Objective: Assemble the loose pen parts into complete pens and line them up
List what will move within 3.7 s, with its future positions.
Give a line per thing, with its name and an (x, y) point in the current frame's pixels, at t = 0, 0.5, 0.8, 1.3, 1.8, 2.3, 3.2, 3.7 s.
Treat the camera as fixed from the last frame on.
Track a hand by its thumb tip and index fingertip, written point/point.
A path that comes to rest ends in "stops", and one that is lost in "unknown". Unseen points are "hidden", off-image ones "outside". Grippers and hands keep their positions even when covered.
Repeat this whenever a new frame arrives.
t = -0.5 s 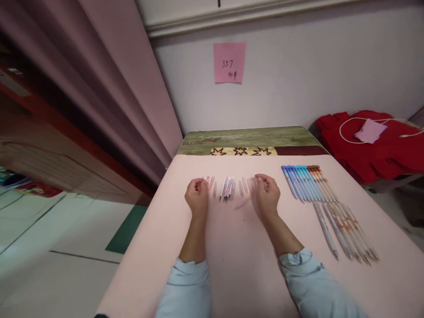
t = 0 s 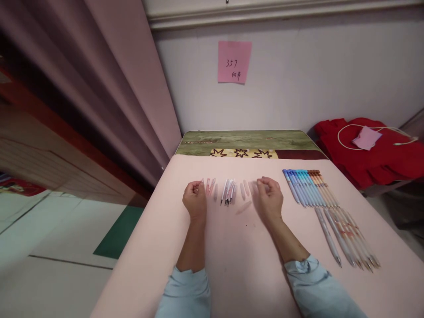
thin white pen refill: hidden hidden hidden (226, 186) (225, 186) (226, 175) (218, 178) (218, 178)
translucent pen barrel: (247, 188) (243, 189) (242, 189) (243, 187) (242, 186) (243, 185) (238, 195) (235, 194)
left hand: (202, 184)/(202, 185) (226, 190)/(227, 192) (224, 193)/(226, 194) (224, 194)/(225, 197) (227, 196)/(227, 198) (227, 185)/(224, 181) (228, 185)/(225, 187) (228, 186)/(223, 188)

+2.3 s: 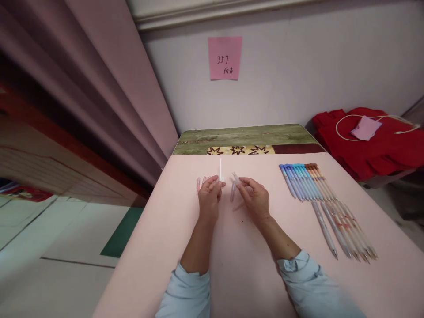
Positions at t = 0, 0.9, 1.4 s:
thin white pen refill: (221, 173) (212, 177) (212, 177)
translucent pen barrel: (238, 182) (233, 192) (230, 191)
right hand: (239, 185)/(239, 181) (233, 193)/(232, 192) (231, 194)/(230, 192)

